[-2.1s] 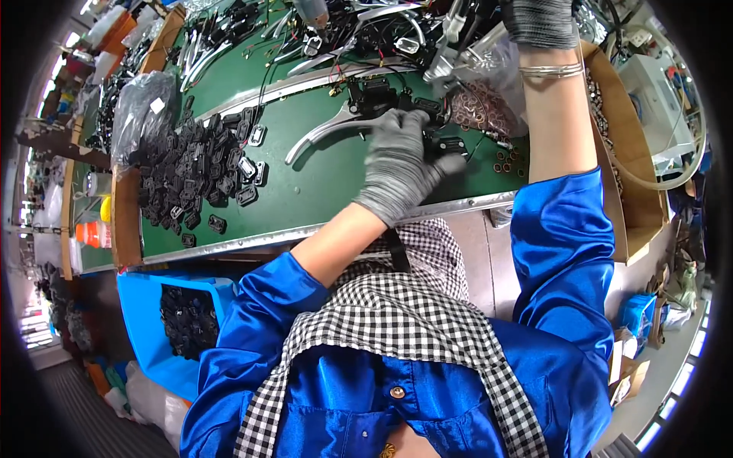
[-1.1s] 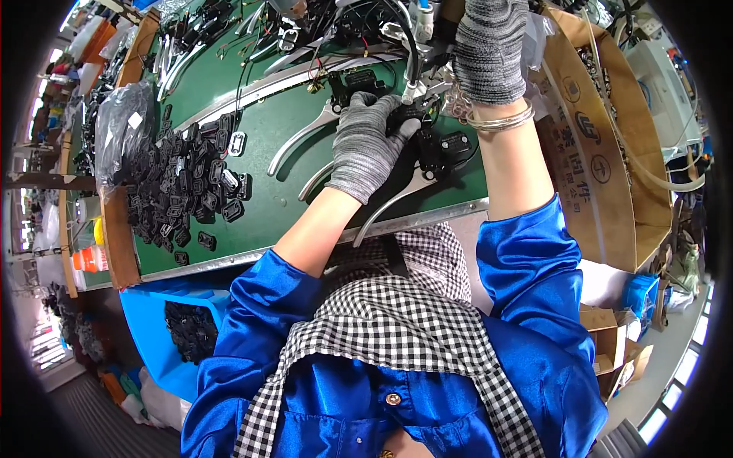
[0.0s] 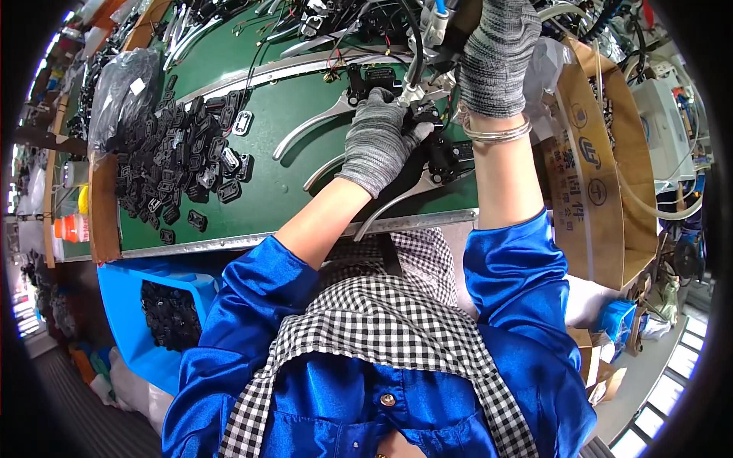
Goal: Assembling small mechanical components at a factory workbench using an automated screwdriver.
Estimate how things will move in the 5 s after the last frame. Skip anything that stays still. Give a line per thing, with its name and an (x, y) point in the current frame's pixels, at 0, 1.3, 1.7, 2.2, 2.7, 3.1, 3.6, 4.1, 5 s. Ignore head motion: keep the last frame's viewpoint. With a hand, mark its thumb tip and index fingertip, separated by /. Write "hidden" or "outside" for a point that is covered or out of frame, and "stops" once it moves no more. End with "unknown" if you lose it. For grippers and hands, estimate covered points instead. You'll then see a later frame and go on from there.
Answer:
gold automatic screwdriver: (454, 29) outside (429, 1) (422, 1) outside outside outside outside outside
black brake lever assembly with silver handle: (440, 164) (440, 164) (440, 164) (440, 164) (440, 164) (440, 164) (440, 164) (445, 167) (386, 105)
black brake lever assembly with silver handle: (415, 119) (404, 122) (404, 122) (404, 122) (404, 122) (404, 122) (404, 122) (404, 122) (386, 82)
black brake lever assembly with silver handle: (362, 87) (372, 89) (373, 90) (373, 89) (375, 87) (378, 89) (370, 83) (374, 82) (372, 62)
left hand: (422, 129)/(410, 96) (384, 93)/(368, 68) (387, 91)/(370, 72) (385, 92)/(368, 70) (385, 94)/(366, 68) (387, 94)/(371, 64) (383, 92)/(367, 64) (386, 193)/(358, 105) (335, 132)/(327, 124)
right hand: outside outside outside outside outside outside outside (467, 170)/(468, 132) (411, 63)/(428, 52)

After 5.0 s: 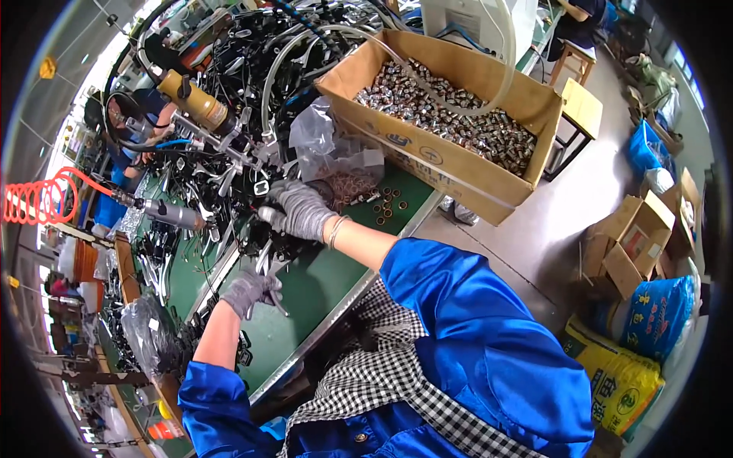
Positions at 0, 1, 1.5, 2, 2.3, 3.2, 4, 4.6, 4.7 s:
black brake lever assembly with silver handle: (286, 245) (262, 255) (267, 235) (270, 231) (259, 252) (278, 269) (291, 278) (302, 286) (302, 283)
black brake lever assembly with silver handle: (270, 236) (247, 258) (254, 233) (255, 230) (243, 255) (242, 279) (246, 284) (242, 276) (242, 272)
black brake lever assembly with silver handle: (252, 234) (230, 249) (243, 228) (244, 219) (230, 263) (226, 313) (226, 325) (257, 337) (255, 333)
silver bolt with copper washers: hidden hidden hidden (388, 58) (326, 193) (261, 225) (265, 230) (285, 242) (283, 237)
left hand: (277, 284)/(272, 281) (278, 285)/(273, 279) (237, 243)/(234, 231) (250, 235)/(243, 226) (266, 294)/(269, 297) (275, 315)/(278, 310) (270, 315)/(269, 309) (267, 315)/(265, 303) (261, 311)/(259, 300)
right hand: (267, 215)/(274, 194) (418, 71)/(422, 71) (444, 66)/(443, 64) (389, 53)/(387, 47) (321, 193)/(321, 181) (266, 226)/(258, 210) (272, 236)/(260, 218) (280, 239)/(283, 223) (277, 238)/(282, 225)

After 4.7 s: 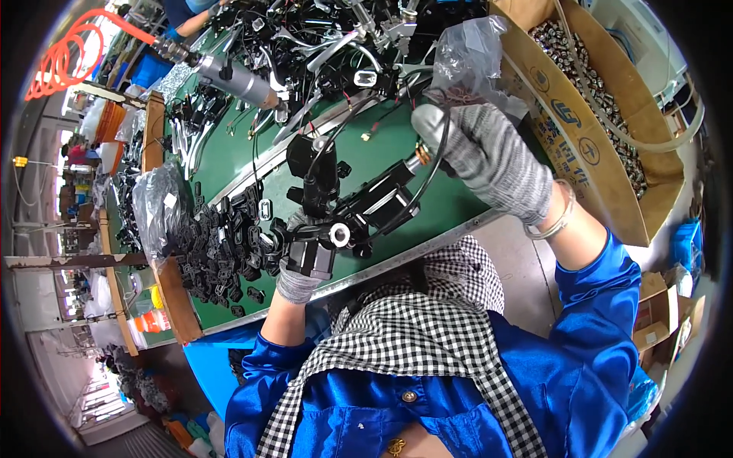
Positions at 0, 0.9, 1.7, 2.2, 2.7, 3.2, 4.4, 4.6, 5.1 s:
black brake lever assembly with silver handle: (380, 204) (395, 188) (413, 169) (433, 189) (440, 196) (439, 197) (427, 206) (433, 203) (417, 195)
black brake lever assembly with silver handle: (315, 169) (349, 157) (352, 145) (379, 157) (387, 159) (387, 161) (380, 170) (386, 167) (365, 164)
black brake lever assembly with silver handle: (309, 252) (324, 217) (350, 205) (387, 228) (391, 232) (394, 235) (383, 231) (388, 229) (361, 226)
silver bolt with copper washers: (420, 156) (430, 149) (443, 124) (472, 152) (476, 165) (475, 167) (461, 177) (470, 178) (456, 165)
silver bolt with copper washers: hidden hidden hidden (386, 119) (403, 125) (416, 122) (426, 129) (425, 143) (389, 131)
left hand: (321, 224)/(323, 209) (362, 208)/(363, 197) (362, 212)/(356, 192) (365, 232)/(357, 203) (364, 236)/(359, 207) (365, 237)/(356, 203) (360, 235)/(350, 205) (367, 230)/(357, 205) (367, 225)/(354, 210)
right hand: (417, 156)/(420, 139) (553, 39)/(557, 39) outside (401, 116)/(385, 99) (422, 133)/(400, 105) (419, 134)/(412, 107) (439, 116)/(436, 101) (444, 123)/(453, 116) (542, 48)/(538, 46)

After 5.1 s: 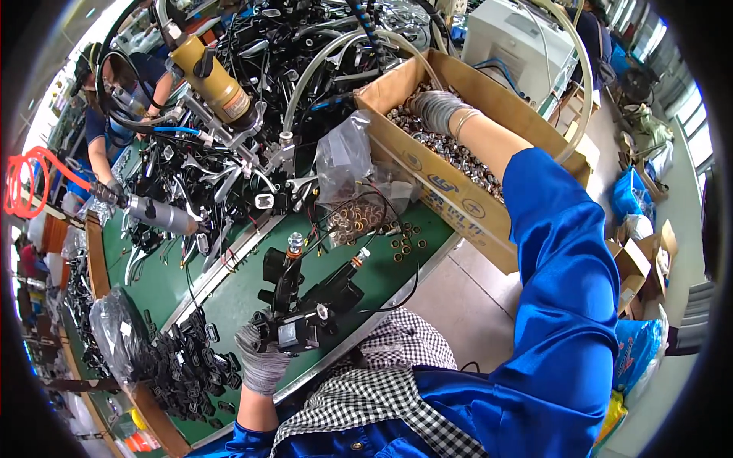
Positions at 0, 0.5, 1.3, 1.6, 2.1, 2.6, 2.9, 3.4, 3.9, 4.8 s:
black brake lever assembly with silver handle: (334, 293) (336, 294) (304, 275) (285, 273) (296, 286) (299, 280) (296, 283) (289, 283) (288, 280) (221, 314)
black brake lever assembly with silver handle: (283, 278) (286, 279) (261, 247) (224, 259) (239, 262) (239, 256) (234, 262) (232, 266) (231, 265) (175, 313)
black brake lever assembly with silver handle: (294, 332) (295, 331) (283, 295) (256, 297) (256, 307) (260, 305) (261, 305) (256, 305) (255, 302) (203, 356)
silver bolt with copper washers: (361, 256) (360, 259) hidden hidden hidden hidden hidden hidden hidden (216, 272)
silver bolt with copper washers: (295, 244) (295, 244) (266, 210) (223, 219) (237, 221) (240, 216) (235, 220) (229, 225) (230, 224) (163, 282)
silver bolt with copper washers: hidden hidden (334, 169) (251, 291) (247, 299) (255, 292) (256, 289) (255, 282) (252, 285) (213, 318)
left hand: (299, 330)/(285, 320) (301, 326)/(286, 320) (266, 318)/(258, 312) (254, 328)/(249, 333) (273, 325)/(260, 331) (280, 329)/(256, 334) (273, 332)/(252, 334) (268, 327)/(245, 326) (255, 330)/(240, 324) (211, 362)/(200, 351)
right hand: (420, 112)/(417, 111) (424, 113)/(412, 108) (359, 160)/(334, 145) (267, 290)/(247, 272) (268, 294)/(241, 287) (268, 292)/(253, 277) (262, 283)/(256, 271) (257, 274)/(257, 258) (254, 282)/(257, 261) (214, 306)/(224, 288)

